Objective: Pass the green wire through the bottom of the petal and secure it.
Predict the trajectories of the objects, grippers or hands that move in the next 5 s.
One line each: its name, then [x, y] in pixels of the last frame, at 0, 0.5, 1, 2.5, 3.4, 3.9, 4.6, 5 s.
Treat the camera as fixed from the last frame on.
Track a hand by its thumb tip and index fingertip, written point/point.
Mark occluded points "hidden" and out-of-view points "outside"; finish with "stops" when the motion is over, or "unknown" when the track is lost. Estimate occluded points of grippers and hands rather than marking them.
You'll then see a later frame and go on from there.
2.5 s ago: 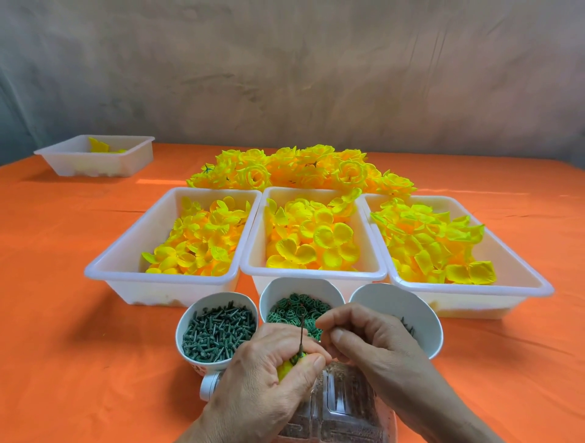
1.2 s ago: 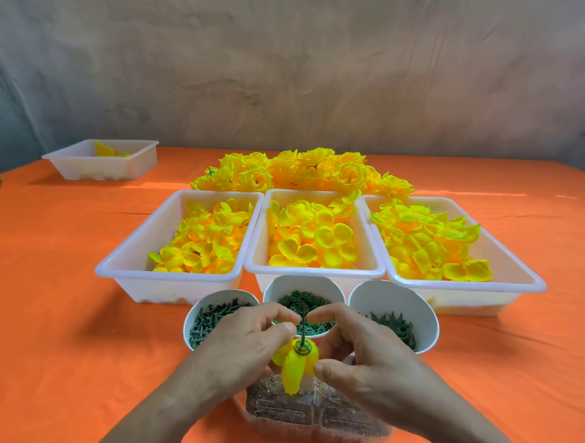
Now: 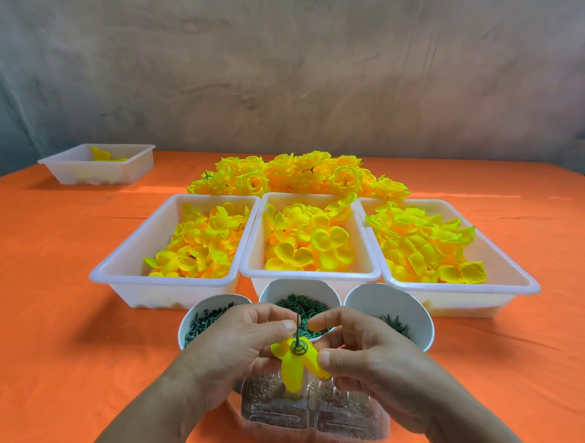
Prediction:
small yellow flower bud with green ring: [297, 359] [295, 359] [292, 360] [292, 363] [270, 332] [282, 350] [293, 379] [291, 380]
rounded yellow four-lobed petal: [332, 248] [332, 248] [332, 248] [332, 248] [315, 232] [327, 238] [301, 295] [293, 308]
left hand: [296, 325]/[304, 326] [301, 325]/[308, 332] [265, 369]/[299, 322] [320, 358]/[315, 349] [317, 353]/[310, 347] [318, 359]/[311, 351] [323, 352]/[319, 334] [320, 351]/[313, 333]
right hand: [312, 365]/[303, 333] [317, 359]/[306, 333] [317, 359]/[305, 335] [335, 280]/[332, 279] [325, 232]/[324, 233] [332, 228]/[331, 220] [307, 278]/[297, 256] [297, 284]/[298, 265]

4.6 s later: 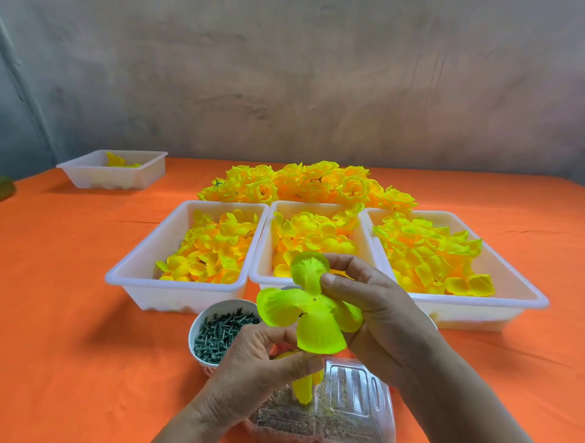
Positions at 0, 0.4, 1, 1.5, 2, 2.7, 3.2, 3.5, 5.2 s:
rounded yellow four-lobed petal: [312, 301] [303, 314] [305, 305] [304, 309] [310, 310] [308, 321] [306, 342] [305, 355] hidden
left hand: [331, 358]/[326, 341] [328, 358]/[321, 340] [250, 319]/[282, 299] [314, 324]/[304, 276] [313, 320]/[311, 276] [306, 319]/[306, 279] [302, 339]/[305, 304] [302, 356]/[304, 311] unknown
right hand: [317, 286]/[307, 264] [306, 291]/[308, 272] [312, 283]/[316, 263] [317, 285]/[319, 264] [316, 305]/[315, 263] [311, 313]/[307, 273] [302, 321]/[304, 293] [309, 333]/[310, 301] unknown

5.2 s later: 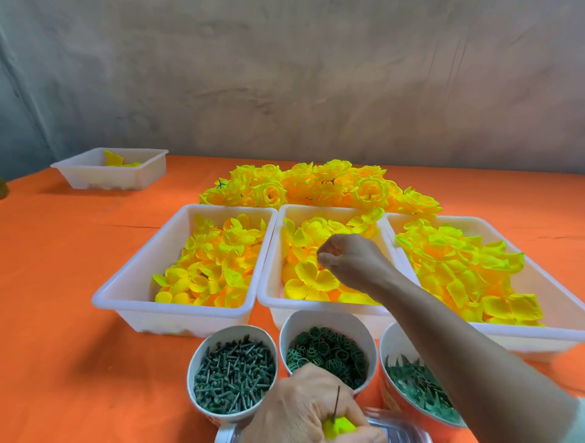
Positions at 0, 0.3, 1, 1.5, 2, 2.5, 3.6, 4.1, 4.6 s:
rounded yellow four-lobed petal: hidden hidden hidden [347, 374] [341, 389] [346, 396] [341, 417] [340, 424] [338, 428]

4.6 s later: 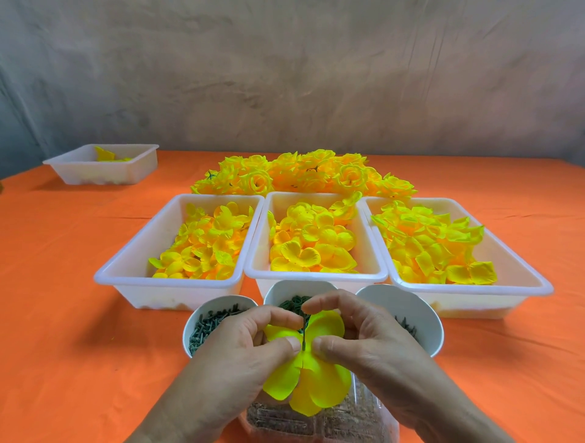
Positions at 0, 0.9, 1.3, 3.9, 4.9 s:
pointed yellow four-lobed petal: hidden hidden hidden [385, 205] [323, 270]
left hand: [304, 346]/[310, 317] [262, 318]/[279, 307] [290, 342]/[297, 293] [338, 376]/[337, 381] [338, 369]/[335, 359]
right hand: [314, 351]/[297, 311] [310, 348]/[298, 301] [310, 350]/[298, 302] [392, 201]/[390, 200] [333, 264]/[319, 255]

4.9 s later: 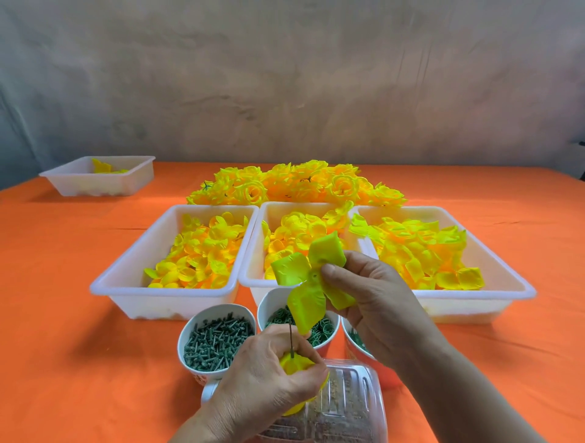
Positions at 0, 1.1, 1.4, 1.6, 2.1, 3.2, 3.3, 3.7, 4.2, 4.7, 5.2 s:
rounded yellow four-lobed petal: [296, 370] [298, 376] [296, 373] [289, 395] stops
pointed yellow four-lobed petal: [313, 277] [329, 269] [326, 265] [321, 269] [305, 283] [289, 316] [290, 317] [291, 318] [293, 322] [294, 322] [294, 339]
left hand: [328, 373]/[326, 364] [339, 385]/[330, 346] [305, 354]/[316, 320] unknown
right hand: [322, 270]/[309, 262] [336, 265]/[328, 253] [333, 270]/[345, 262] unknown

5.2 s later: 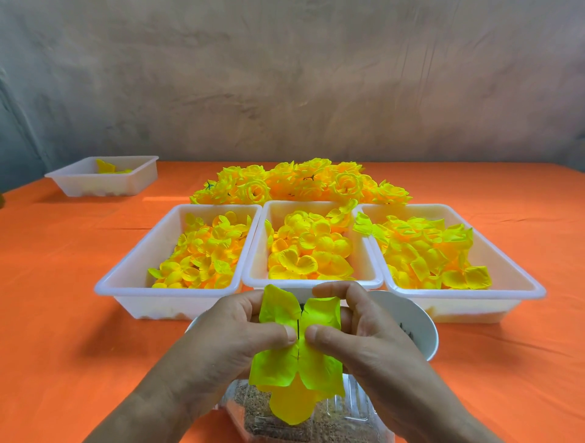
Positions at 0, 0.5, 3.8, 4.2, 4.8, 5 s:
pointed yellow four-lobed petal: [298, 342] [298, 355] [295, 371] stops
pointed yellow four-lobed petal: [369, 226] [369, 226] [319, 230] [275, 256] [302, 288] [301, 303]
left hand: [296, 341]/[307, 312] [294, 356]/[298, 330] [236, 232]/[298, 286] [277, 265]/[298, 263] unknown
right hand: [305, 334]/[307, 294] [301, 344]/[307, 304] [331, 230]/[334, 230] unknown

